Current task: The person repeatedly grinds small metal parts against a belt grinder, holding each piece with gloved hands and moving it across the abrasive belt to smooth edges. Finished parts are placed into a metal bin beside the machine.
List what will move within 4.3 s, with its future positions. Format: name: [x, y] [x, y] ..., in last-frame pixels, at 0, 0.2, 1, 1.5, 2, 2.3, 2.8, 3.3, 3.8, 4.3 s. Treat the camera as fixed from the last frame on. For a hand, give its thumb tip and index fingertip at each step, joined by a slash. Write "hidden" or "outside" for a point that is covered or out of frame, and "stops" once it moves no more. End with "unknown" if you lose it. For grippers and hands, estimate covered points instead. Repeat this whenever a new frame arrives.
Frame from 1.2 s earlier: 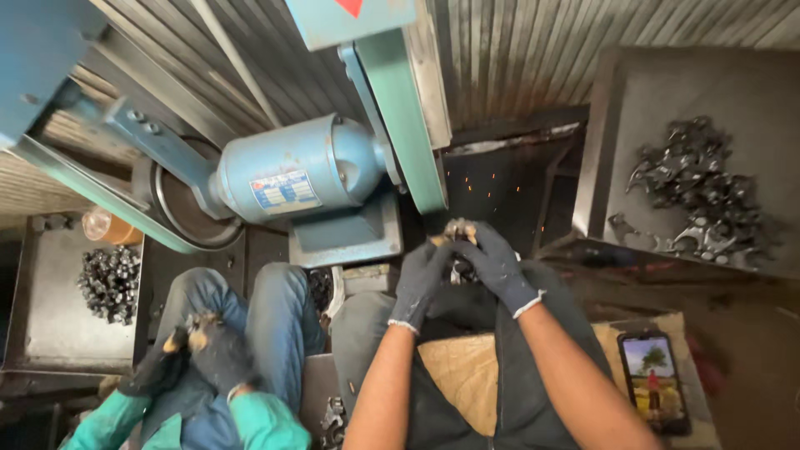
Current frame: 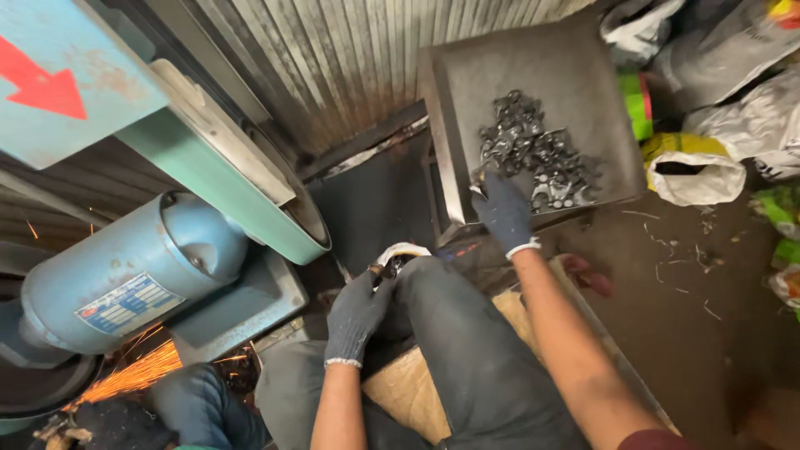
small curved metal part: [478, 189] [410, 277] [404, 308] [387, 312] [308, 271] [346, 241] [325, 259] [340, 276] [324, 264] [329, 266]
left hand: [388, 280]/[376, 269] [395, 290]/[384, 263] [387, 307]/[383, 279] [368, 323]/[355, 294] [307, 286]/[314, 297] [341, 256]/[341, 259] [322, 267]/[323, 280] [337, 280]/[333, 277] [324, 271]/[331, 277] [332, 282]/[326, 270]
right hand: [471, 195]/[476, 181] [420, 259]/[413, 241] [486, 280]/[487, 255] [386, 308]/[379, 302] [320, 278]/[313, 273] [359, 251]/[353, 247] [339, 261]/[337, 263] [358, 276]/[355, 262] [347, 266]/[348, 265] [336, 274]/[331, 272]

